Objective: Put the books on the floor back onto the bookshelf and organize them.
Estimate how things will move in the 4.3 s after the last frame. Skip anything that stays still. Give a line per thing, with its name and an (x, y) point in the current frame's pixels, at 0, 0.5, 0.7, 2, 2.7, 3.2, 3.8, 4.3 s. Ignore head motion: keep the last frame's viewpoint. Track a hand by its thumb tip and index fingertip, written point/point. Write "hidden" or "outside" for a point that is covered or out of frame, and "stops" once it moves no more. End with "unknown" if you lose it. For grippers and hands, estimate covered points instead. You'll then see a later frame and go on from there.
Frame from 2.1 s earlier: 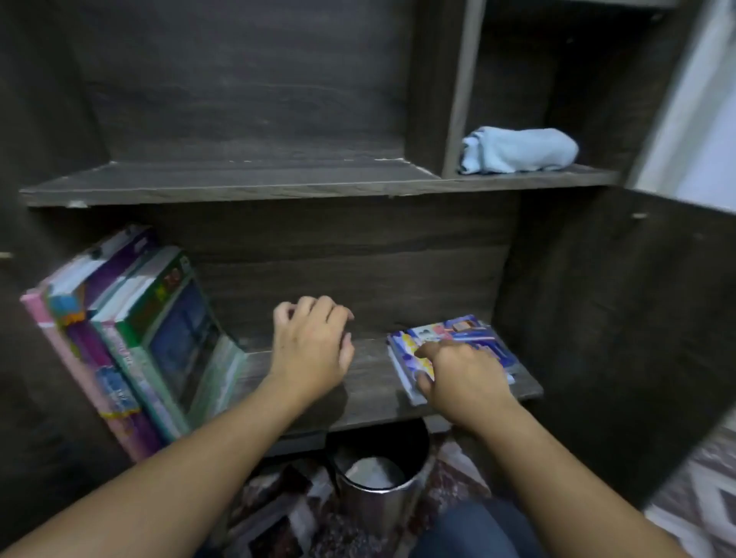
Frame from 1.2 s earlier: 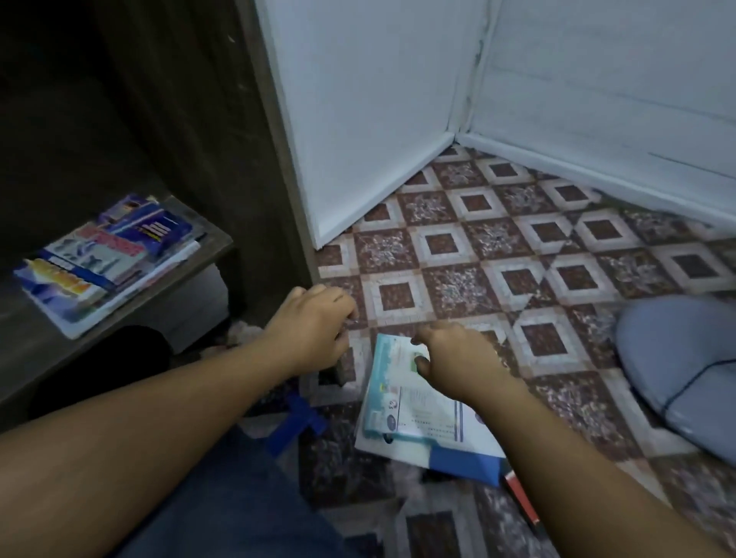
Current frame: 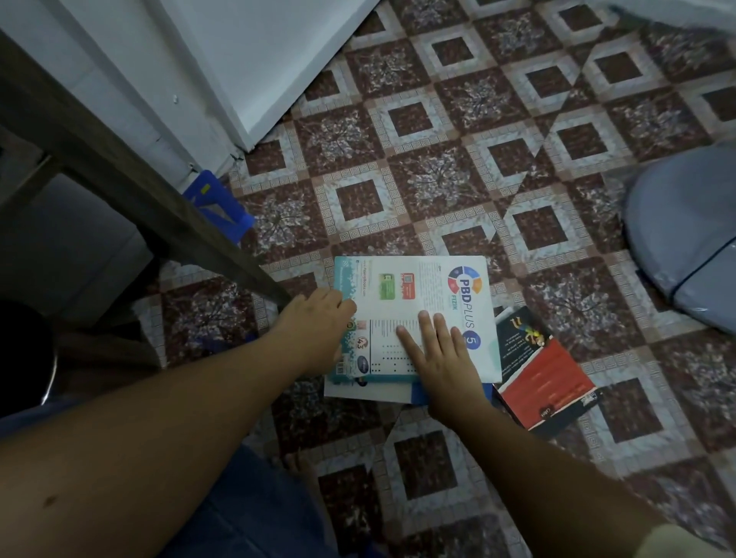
white and teal PBD Plus book: (414, 319) (413, 318) (414, 318) (40, 208) outside outside outside outside
left hand: (347, 336)/(355, 303) (347, 342)/(355, 305) (343, 342)/(351, 303) outside unknown
right hand: (425, 383)/(406, 320) (417, 399)/(406, 316) (411, 392)/(403, 318) outside unknown

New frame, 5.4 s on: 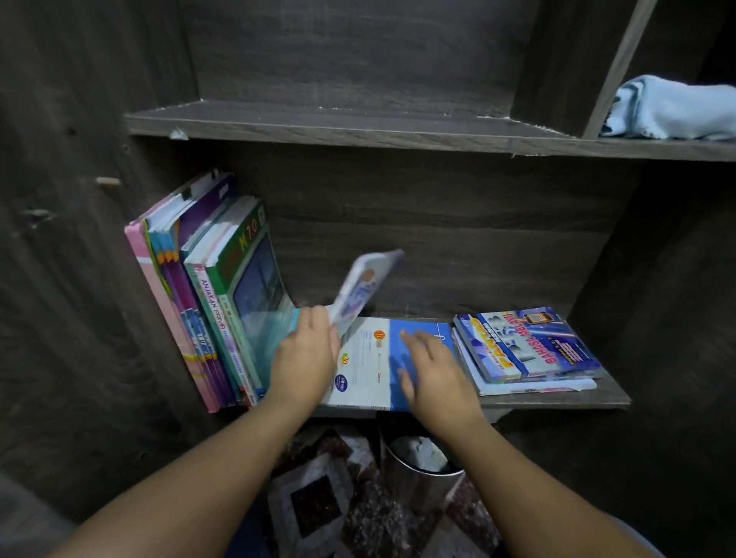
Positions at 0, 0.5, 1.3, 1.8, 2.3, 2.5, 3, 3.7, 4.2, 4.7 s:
white and teal PBD Plus book: (343, 305) (298, 283) (263, 305) (269, 305) (227, 238) stops
blue and white Fokus Fizik book: (385, 362) (385, 362) (385, 362) (385, 362) (385, 362) (388, 347) (396, 334) (270, 307) (252, 293) (232, 288)
left hand: (333, 336)/(322, 331) (281, 318)/(229, 254) (234, 273)/(219, 271) (232, 279)/(216, 264) (339, 346)/(340, 313) (367, 380)/(362, 352) (352, 393)/(364, 368) (295, 309)/(245, 245) (263, 273)/(258, 268) (242, 272)/(221, 258)
right hand: (400, 364)/(403, 325) (392, 423)/(383, 377) (397, 423)/(383, 377) (418, 412)/(398, 365) (439, 405)/(433, 367) (444, 396)/(438, 357) (430, 352)/(432, 327) (385, 377)/(383, 339) (361, 386)/(355, 365) (316, 404)/(321, 377)

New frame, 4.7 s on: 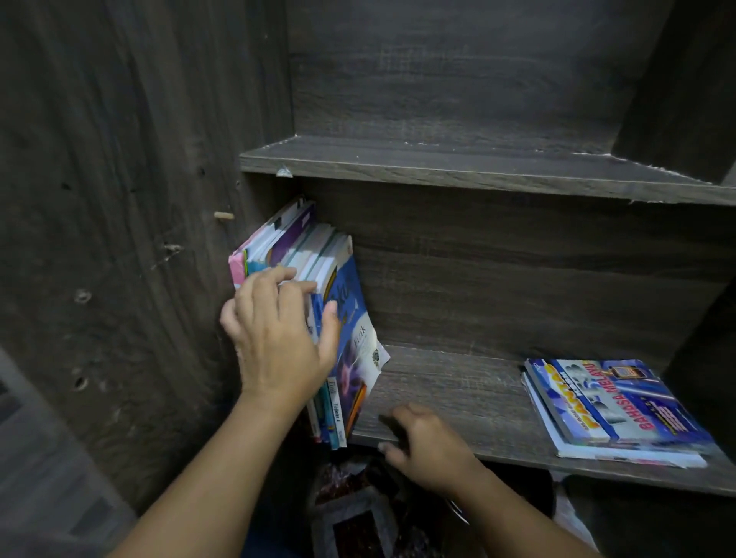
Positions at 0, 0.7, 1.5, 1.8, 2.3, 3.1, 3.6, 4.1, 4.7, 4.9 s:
blue and white Fokus Fizik book: (350, 339) (344, 322) (342, 346) (330, 355) (329, 355) (360, 408) stops
pink Anjakan Prima book: (294, 347) (294, 347) (294, 347) (294, 347) (288, 307) (295, 388) (260, 423) (223, 438) (230, 451) (257, 432)
left hand: (327, 303)/(307, 289) (318, 313)/(299, 300) (278, 332)/(268, 276) (278, 344)/(275, 288) (293, 322)/(285, 302) (285, 319)/(285, 241) (249, 336)/(258, 249) (216, 333)/(239, 254) (230, 341)/(266, 271) (243, 321)/(272, 262)
right hand: (379, 442)/(383, 412) (328, 431)/(349, 359) (358, 319)/(338, 248) (336, 322)/(311, 264) (329, 317)/(301, 261) (308, 319)/(305, 270) (287, 328)/(289, 256) (282, 319)/(289, 268) (302, 303)/(306, 276) (328, 303)/(321, 255)

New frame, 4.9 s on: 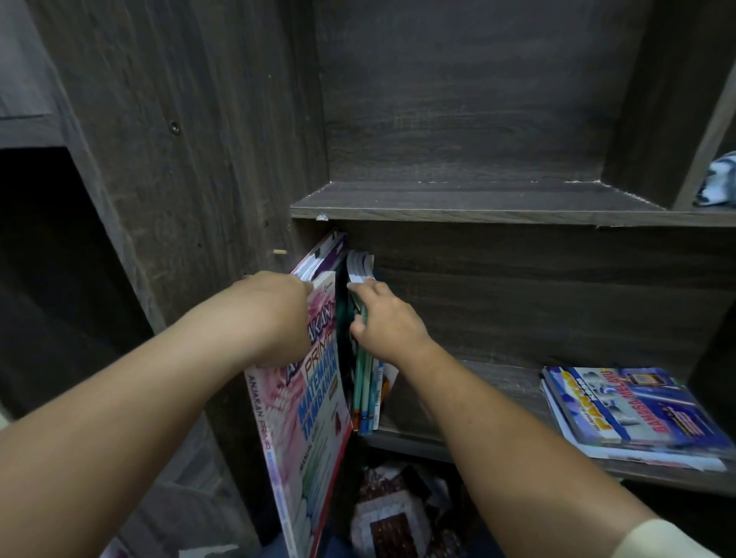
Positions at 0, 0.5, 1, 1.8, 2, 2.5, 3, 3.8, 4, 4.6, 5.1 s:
blue and white Fokus Fizik book: (381, 383) (381, 383) (371, 360) (367, 351) (367, 352) (370, 349) (375, 332) stops
pink Anjakan Prima book: (306, 405) (335, 373) (327, 372) (331, 367) (330, 372) (335, 358) stops
left hand: (296, 326)/(314, 284) (338, 319)/(336, 284) (303, 381)/(309, 311) (316, 351)/(315, 307) (332, 351)/(301, 274) (335, 347)/(293, 274) (335, 338)/(302, 274) (710, 530)/(714, 495) outside outside outside
right hand: (357, 315)/(351, 277) (356, 319)/(354, 277) (368, 334)/(350, 277) (371, 342)/(356, 274) (375, 344)/(357, 275) (375, 335)/(352, 275) (397, 347)/(387, 285) outside outside outside outside

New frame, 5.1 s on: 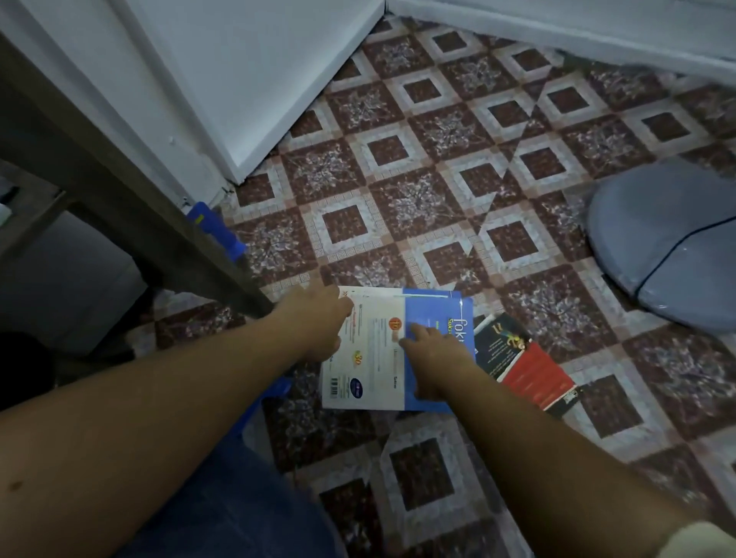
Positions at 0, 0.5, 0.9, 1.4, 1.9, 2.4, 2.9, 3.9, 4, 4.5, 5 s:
Fokus Kimia book bundled with a grey and yellow book: (397, 351) (399, 354) (402, 330) (399, 316) (400, 325) (360, 296) (186, 278) outside outside outside outside
left hand: (343, 332)/(348, 304) (337, 339)/(337, 312) (336, 343)/(338, 314) (331, 343)/(331, 312) (332, 341)/(331, 311) (329, 326)/(330, 277) (149, 304)/(117, 288) outside outside outside outside
right hand: (418, 387)/(405, 336) (398, 377)/(390, 329) (402, 380)/(391, 342) (397, 356)/(388, 324) (398, 383)/(384, 329) (391, 299)/(384, 290) (188, 278)/(188, 239) outside outside outside outside

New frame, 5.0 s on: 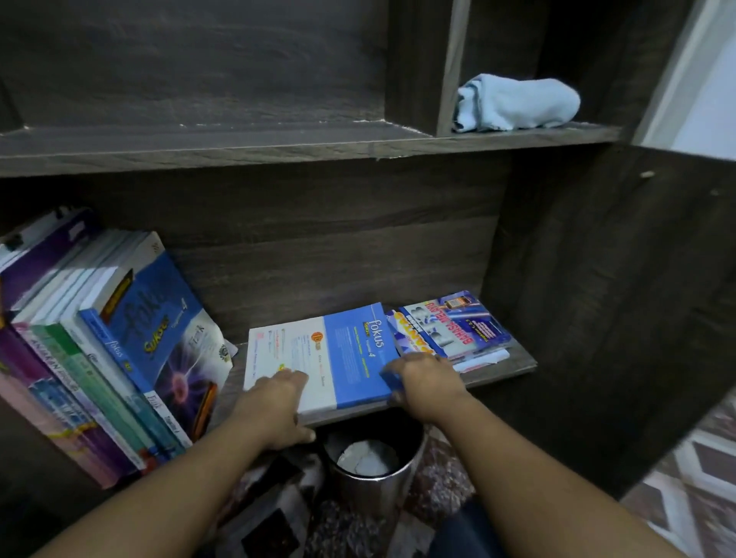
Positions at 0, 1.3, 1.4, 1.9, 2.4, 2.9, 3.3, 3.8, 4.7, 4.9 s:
Fokus Kimia book bundled with a grey and yellow book: (323, 361) hidden hidden hidden hidden (335, 379) stops
Fokus Biologi book bundled with a small cartoon book: outside outside outside outside outside outside (513, 406) (328, 316) (330, 351) (334, 351)
left hand: (317, 427)/(309, 373) outside outside outside outside (648, 509)/(650, 481) (459, 379)/(451, 352) (249, 368)/(271, 336) (320, 399)/(292, 357) (312, 389)/(300, 354)
right hand: (392, 389)/(384, 364) outside outside outside outside (733, 517)/(735, 517) (544, 380)/(526, 349) (371, 333)/(344, 310) (337, 383)/(331, 354) (345, 378)/(340, 355)

